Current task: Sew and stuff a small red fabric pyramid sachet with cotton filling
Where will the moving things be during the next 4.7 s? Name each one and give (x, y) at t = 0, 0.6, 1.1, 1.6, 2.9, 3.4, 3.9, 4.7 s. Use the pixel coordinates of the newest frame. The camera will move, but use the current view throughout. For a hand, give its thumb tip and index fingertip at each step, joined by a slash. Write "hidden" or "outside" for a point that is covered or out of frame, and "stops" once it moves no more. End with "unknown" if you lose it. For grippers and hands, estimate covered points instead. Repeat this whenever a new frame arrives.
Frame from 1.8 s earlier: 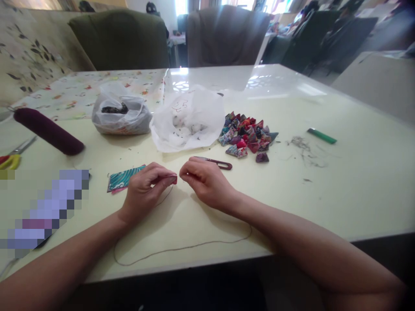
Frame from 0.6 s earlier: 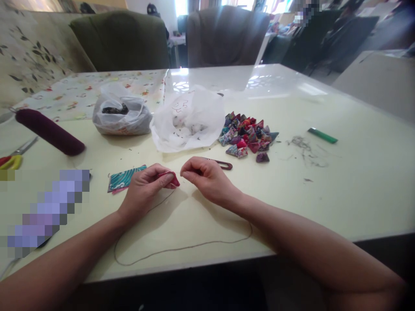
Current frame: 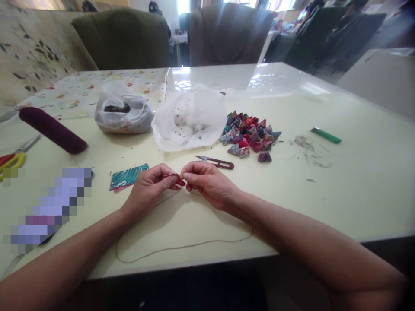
left hand: (179, 176)/(175, 181) (178, 176)/(177, 183) (177, 175)/(177, 177) (177, 174)/(177, 181) (177, 177)/(177, 183) (180, 176)/(176, 183) (182, 180)/(174, 172) (178, 177)/(177, 182)

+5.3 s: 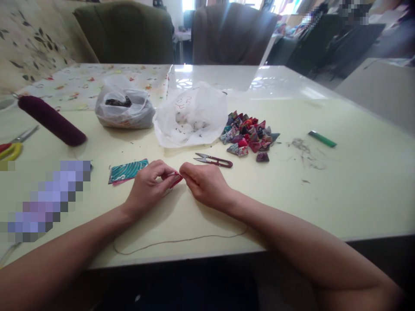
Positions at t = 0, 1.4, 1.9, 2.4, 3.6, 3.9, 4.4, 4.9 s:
small red fabric pouch: (175, 180) (175, 179) (175, 181) (177, 182) (174, 180) (177, 177) (173, 179) (158, 166)
needle with long thread: (181, 240) (182, 239) (182, 240) (183, 239) (175, 246) (150, 255) (147, 257) (174, 249)
left hand: (180, 175)/(176, 181) (176, 173)/(175, 180) (178, 175)/(176, 182) (178, 175)/(175, 182) (174, 169)/(172, 174) (173, 169)/(170, 175) (171, 169)/(170, 175) (155, 154)/(153, 160)
right hand: (186, 177)/(185, 180) (185, 172)/(185, 178) (186, 175)/(185, 179) (182, 172)/(184, 177) (180, 171)/(184, 176) (179, 171)/(183, 175) (177, 177)/(181, 183) (193, 158)/(194, 163)

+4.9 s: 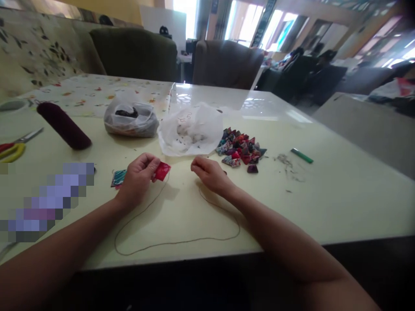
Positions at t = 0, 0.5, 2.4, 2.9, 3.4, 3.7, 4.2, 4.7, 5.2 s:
small red fabric pouch: (162, 171) (165, 173) (171, 177) (172, 178) (172, 178) (172, 179) (190, 162) (184, 160) (185, 163)
needle with long thread: (178, 242) (192, 244) stops
left hand: (161, 160)/(158, 166) (164, 161)/(161, 168) (172, 165)/(167, 173) (172, 165)/(166, 174) (172, 166)/(167, 174) (171, 165)/(168, 174) (191, 153)/(184, 159) stops
right hand: (194, 166)/(194, 170) (179, 176)/(179, 177) unknown

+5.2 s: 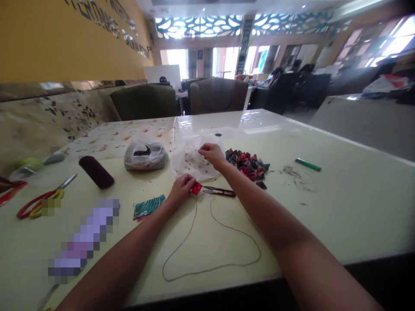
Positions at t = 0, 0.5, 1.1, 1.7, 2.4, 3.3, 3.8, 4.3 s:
small red fabric pouch: (196, 188) (193, 182) (189, 180) (191, 182) (186, 180) (193, 181) (186, 175) (180, 175)
tuft of white cotton filling: hidden (205, 165) (197, 168) (195, 173) hidden (204, 177) (206, 178) (205, 187)
left hand: (197, 179)/(193, 184) (190, 174)/(189, 179) (187, 171)/(186, 172) (189, 173)/(187, 176) (185, 171)/(183, 175) (188, 175)/(186, 176) (183, 169)/(183, 173) (175, 172)/(177, 171)
right hand: (199, 151)/(200, 153) (205, 157)/(210, 159) (200, 163)/(203, 163) (199, 172)/(198, 169) (206, 154)/(202, 144) (207, 178)/(209, 177) (207, 179)/(211, 179) (206, 187)/(209, 187)

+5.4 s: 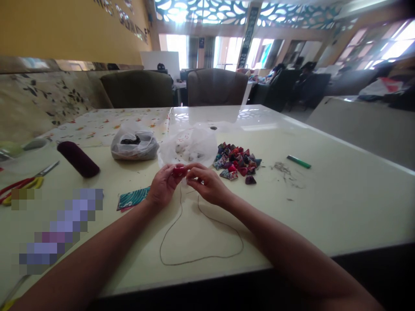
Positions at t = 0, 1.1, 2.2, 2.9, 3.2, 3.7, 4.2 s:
small red fabric pouch: (180, 172) (180, 178) (178, 183) stops
tuft of white cotton filling: (185, 174) (181, 177) (180, 182) (181, 182) (179, 178) hidden hidden
left hand: (175, 166)/(178, 167) (172, 164)/(184, 170) (175, 165)/(179, 182) (176, 165)/(185, 181) (173, 163)/(179, 180) stops
right hand: (188, 181)/(189, 184) (183, 188)/(184, 190) (186, 181)/(181, 185) (186, 183)/(186, 187) (188, 180)/(183, 177) (186, 190)/(182, 191) (186, 185)/(178, 181)

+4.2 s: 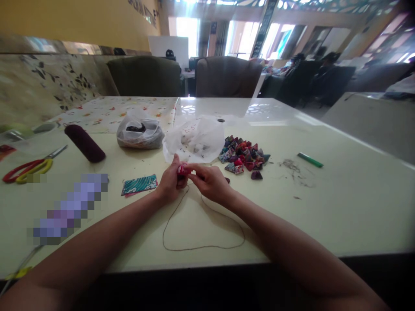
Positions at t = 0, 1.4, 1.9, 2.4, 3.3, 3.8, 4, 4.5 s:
right hand: (190, 175)/(183, 170) (188, 179)/(183, 176) (210, 153)/(207, 156) (199, 148)/(199, 146) (190, 140)/(186, 140) (214, 133)/(209, 132) (206, 137)/(204, 137) (199, 134)/(202, 131)

